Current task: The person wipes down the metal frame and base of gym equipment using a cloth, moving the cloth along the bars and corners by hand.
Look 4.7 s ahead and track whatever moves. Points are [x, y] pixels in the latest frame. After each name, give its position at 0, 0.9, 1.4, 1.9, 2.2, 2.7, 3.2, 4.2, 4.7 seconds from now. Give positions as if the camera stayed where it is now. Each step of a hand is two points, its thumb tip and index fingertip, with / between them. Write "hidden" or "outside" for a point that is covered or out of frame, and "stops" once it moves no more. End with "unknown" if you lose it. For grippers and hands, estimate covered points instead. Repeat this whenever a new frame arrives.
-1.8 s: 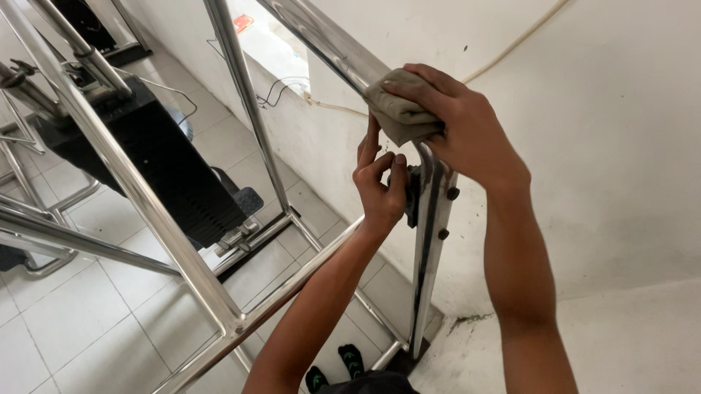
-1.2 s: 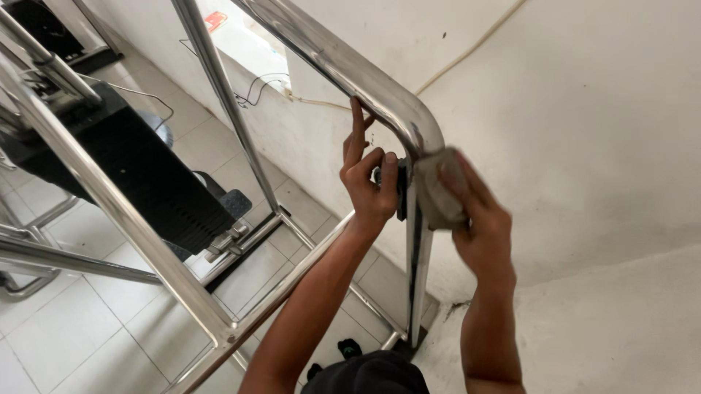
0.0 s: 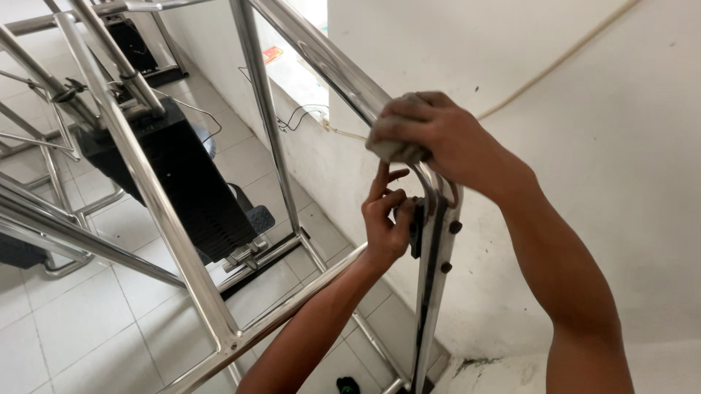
olive-grey cleaning cloth: [399, 131] [481, 248] [480, 237] [485, 207] [467, 275] [462, 273] [450, 275] [461, 213] [435, 272]
left hand: [406, 205]/[411, 208] [433, 202]/[423, 218] [432, 207]/[423, 224] [433, 206]/[421, 218] [431, 206]/[424, 216] [434, 207]/[418, 224] [437, 207]/[423, 222] [405, 197]/[401, 213] [404, 196]/[404, 211]
right hand: [405, 152]/[373, 132] [464, 240]/[476, 219] [466, 235]/[476, 218] [474, 207]/[480, 197] [459, 266]/[466, 256] [447, 270]/[469, 257] [446, 264]/[459, 256] [449, 220]/[485, 203] [429, 262]/[452, 248]

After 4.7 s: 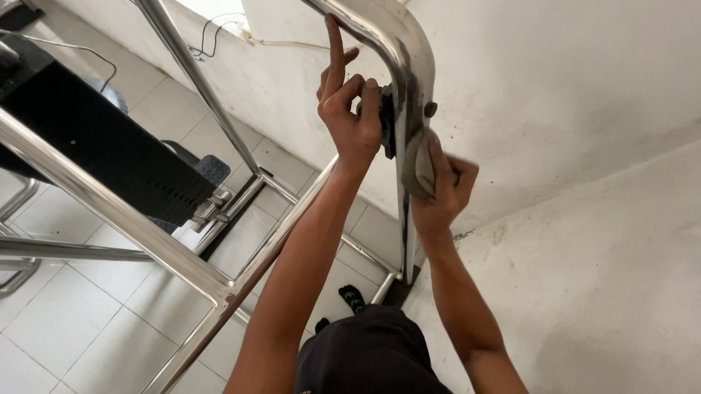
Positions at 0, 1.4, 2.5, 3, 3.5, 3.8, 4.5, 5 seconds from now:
olive-grey cleaning cloth: [418, 163] [421, 207] [437, 186] [437, 173] [423, 232] [424, 203] [428, 209] [423, 231]
left hand: [370, 85]/[372, 104] [397, 78]/[380, 109] [396, 86]/[378, 114] [398, 85]/[376, 113] [383, 103]/[367, 90] [403, 190]/[396, 184] [417, 190]/[423, 177] [416, 192]/[422, 173]
right hand: [410, 154]/[432, 132] [415, 202]/[430, 191] [439, 197]/[454, 175] [437, 188]/[456, 167] [428, 227]/[445, 221] [427, 207]/[445, 195] [430, 218]/[443, 202] [426, 225]/[439, 218]

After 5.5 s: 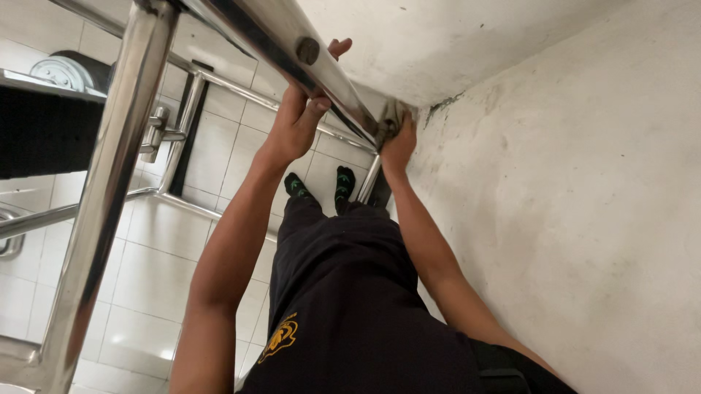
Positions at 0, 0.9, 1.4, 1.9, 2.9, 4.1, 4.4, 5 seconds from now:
olive-grey cleaning cloth: [390, 120] [330, 107] [396, 173] [374, 145] [356, 133] [394, 116] [376, 67] [389, 141]
left hand: [331, 99]/[331, 51] [260, 89]/[314, 55] [332, 130]/[314, 71] [332, 116]/[331, 90] [321, 119]/[327, 98] [365, 110]/[368, 103] [358, 125]/[362, 87] [373, 122]/[369, 89]
right hand: [396, 125]/[406, 102] [312, 118]/[331, 104] [391, 181]/[399, 163] [377, 152]/[390, 145] [367, 145]/[383, 122] [387, 111]/[392, 92] [393, 99]/[388, 62] [394, 136]/[392, 119]

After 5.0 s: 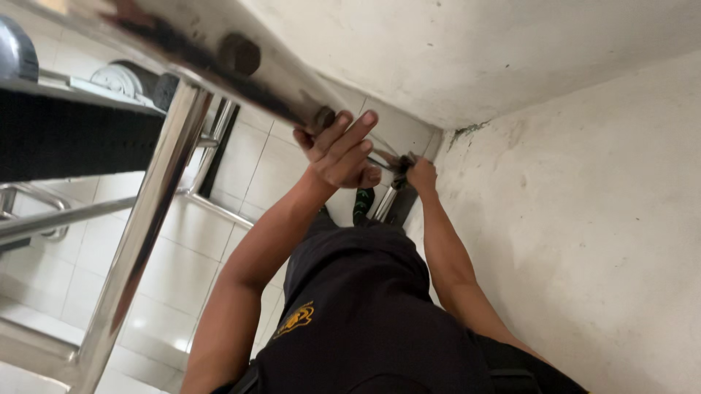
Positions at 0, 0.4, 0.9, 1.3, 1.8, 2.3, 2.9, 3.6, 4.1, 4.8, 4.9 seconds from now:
olive-grey cleaning cloth: [403, 169] [396, 149] [311, 201] [271, 245] [236, 292] [204, 361] [136, 282] [204, 117] [123, 286] outside outside
left hand: [374, 170]/[372, 141] [377, 187]/[380, 141] [290, 239]/[262, 202] [254, 251]/[266, 220] [216, 288]/[227, 261] outside outside outside outside outside outside
right hand: [408, 165]/[408, 148] [389, 148]/[388, 136] [325, 221]/[341, 174] [278, 232]/[280, 208] [215, 280]/[226, 239] [194, 348]/[179, 339] [127, 288]/[113, 257] [225, 116]/[206, 92] [136, 276]/[108, 278] outside outside

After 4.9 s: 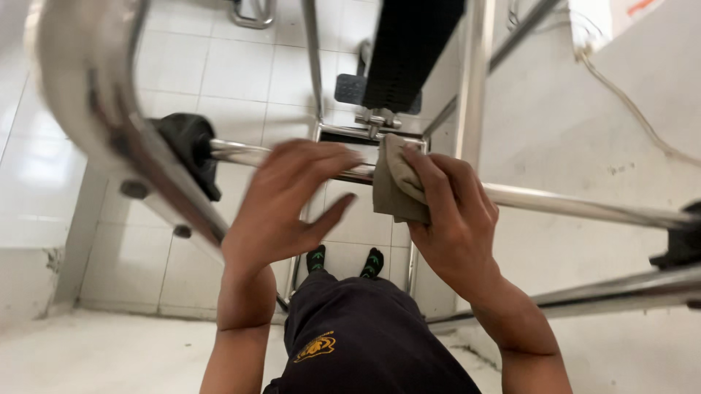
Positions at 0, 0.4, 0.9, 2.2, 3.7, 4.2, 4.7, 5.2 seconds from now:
olive-grey cleaning cloth: [402, 180] [235, 175] [380, 193] outside [64, 54] [102, 45] outside [60, 68]
left hand: [347, 196]/[348, 158] [139, 187]/[52, 184] [189, 166]/[87, 126] [181, 167]/[69, 120] [104, 97]/[64, 39] [78, 41]/[105, 19] outside [37, 72]/[74, 46]
right hand: [403, 193]/[409, 145] [242, 197]/[204, 190] [372, 214]/[349, 195] outside [167, 188]/[186, 137] [118, 168]/[135, 135] [119, 196]/[134, 144] [155, 195]/[147, 139]

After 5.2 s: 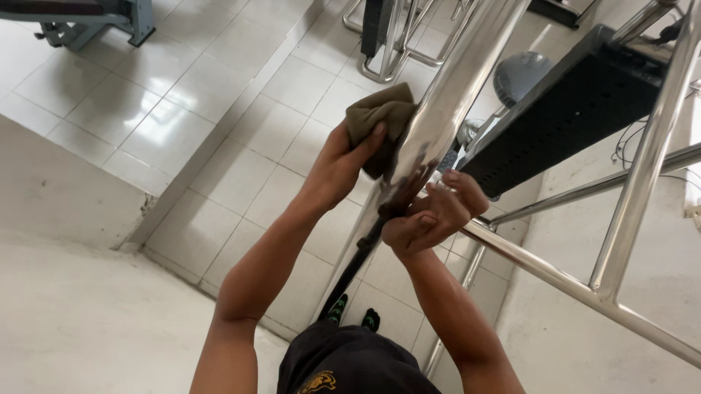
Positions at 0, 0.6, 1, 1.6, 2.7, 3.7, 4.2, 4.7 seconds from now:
olive-grey cleaning cloth: [381, 126] [502, 39] outside [476, 90] [471, 105] [395, 116] [450, 238] [494, 137]
left hand: [380, 129]/[387, 113] [493, 56]/outside [496, 21]/outside [464, 101]/[492, 81] [469, 123]/[500, 99] [403, 102]/[409, 89] [451, 265]/[430, 199] [417, 170]/[388, 191]
right hand: [434, 229]/[434, 191] [438, 219]/[432, 186] [439, 189]/[436, 182] [432, 199]/[428, 181] [431, 227]/[431, 197] [430, 213]/[427, 187] [409, 278]/[425, 242] [483, 144]/[506, 113]

